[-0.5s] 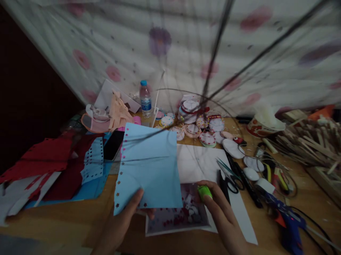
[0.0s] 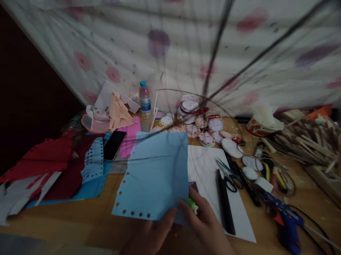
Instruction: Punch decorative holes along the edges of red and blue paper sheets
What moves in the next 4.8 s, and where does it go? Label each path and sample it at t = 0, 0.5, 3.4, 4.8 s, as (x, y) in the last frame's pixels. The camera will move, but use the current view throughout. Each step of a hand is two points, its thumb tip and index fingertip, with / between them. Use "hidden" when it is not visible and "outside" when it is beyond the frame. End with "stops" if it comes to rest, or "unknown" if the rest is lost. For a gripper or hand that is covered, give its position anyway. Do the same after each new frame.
light blue paper sheet with punched edges: (156, 177) (138, 169) hidden hidden
small green craft punch: (192, 206) (185, 199) (183, 183) (187, 196)
left hand: (176, 209)/(177, 217) (166, 197)/(163, 218) unknown
right hand: (181, 201)/(175, 186) (184, 202)/(178, 194) (186, 184)/(182, 184) (189, 199)/(182, 188)

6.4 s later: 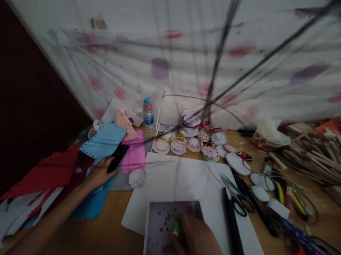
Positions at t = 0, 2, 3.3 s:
small green craft punch: (177, 227) (217, 225) (216, 225)
right hand: (178, 234)/(175, 221) (214, 225)/(213, 218) (213, 225)/(213, 218)

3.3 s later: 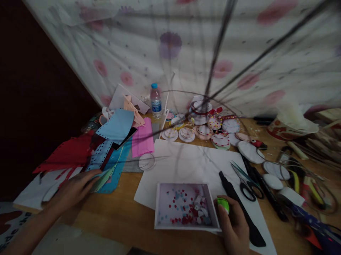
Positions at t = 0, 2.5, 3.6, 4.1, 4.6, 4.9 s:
small green craft punch: (222, 205) hidden (204, 220) (224, 216) (222, 219) (220, 221)
white box of paper confetti: (185, 206) (189, 155) stops
light green paper sheet: (104, 179) (214, 218) (186, 239) (178, 226) (179, 204) (184, 218)
left hand: (96, 179)/(102, 174) (188, 166)/(192, 160) (179, 218)/(179, 221) (164, 204)/(161, 211) (132, 212)/(157, 209) (151, 209)/(159, 205)
right hand: (220, 205)/(219, 199) (234, 243)/(231, 238) (189, 227)/(196, 234) (205, 216)/(208, 222) (243, 241)/(221, 232) (226, 236)/(219, 239)

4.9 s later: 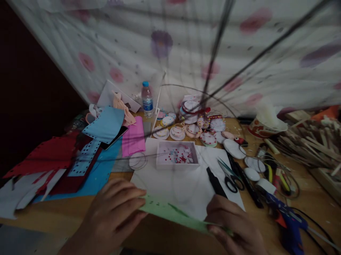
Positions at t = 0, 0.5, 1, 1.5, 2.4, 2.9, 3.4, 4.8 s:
small green craft punch: (206, 212) (204, 215) (223, 209) (213, 210) (195, 213) (194, 213) (193, 211) hidden
light green paper sheet: (173, 213) (174, 235) (178, 222) (176, 234) (172, 229) (173, 231) (170, 231) (171, 215)
left hand: (140, 208)/(149, 203) (172, 211)/(173, 218) (158, 205)/(158, 207) (172, 225)/(170, 231) (173, 219)/(170, 204) (171, 210)/(158, 216) (166, 201)/(164, 208) (158, 201)/(163, 182)
right hand: (211, 226)/(204, 230) (187, 216)/(199, 221) (206, 200)/(221, 218) (188, 235)/(186, 207) (178, 212)/(186, 223) (178, 209)/(183, 223) (176, 210)/(183, 225) (186, 190)/(194, 196)

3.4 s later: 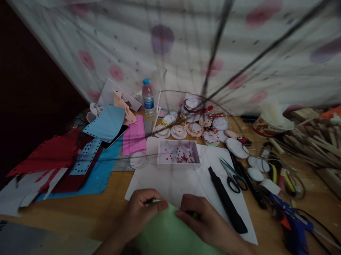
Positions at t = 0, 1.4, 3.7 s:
small green craft punch: (194, 214) hidden (223, 174)
light green paper sheet: (170, 232) (172, 214) (171, 211)
black utility knife: (228, 200) (228, 200) (227, 233)
left hand: (166, 202)/(165, 208) (159, 200)/(164, 182) (187, 195)/(189, 203)
right hand: (177, 211)/(183, 226) (187, 190)/(195, 196) (236, 249)/(219, 221)

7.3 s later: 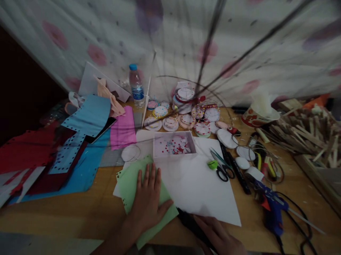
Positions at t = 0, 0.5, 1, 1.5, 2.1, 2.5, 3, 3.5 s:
light green paper sheet: (145, 198) hidden hidden hidden (152, 208) (152, 209) (152, 208) (149, 209)
black utility knife: hidden (195, 226) (196, 225) (191, 212) (189, 214) (186, 206) (175, 186) (174, 175)

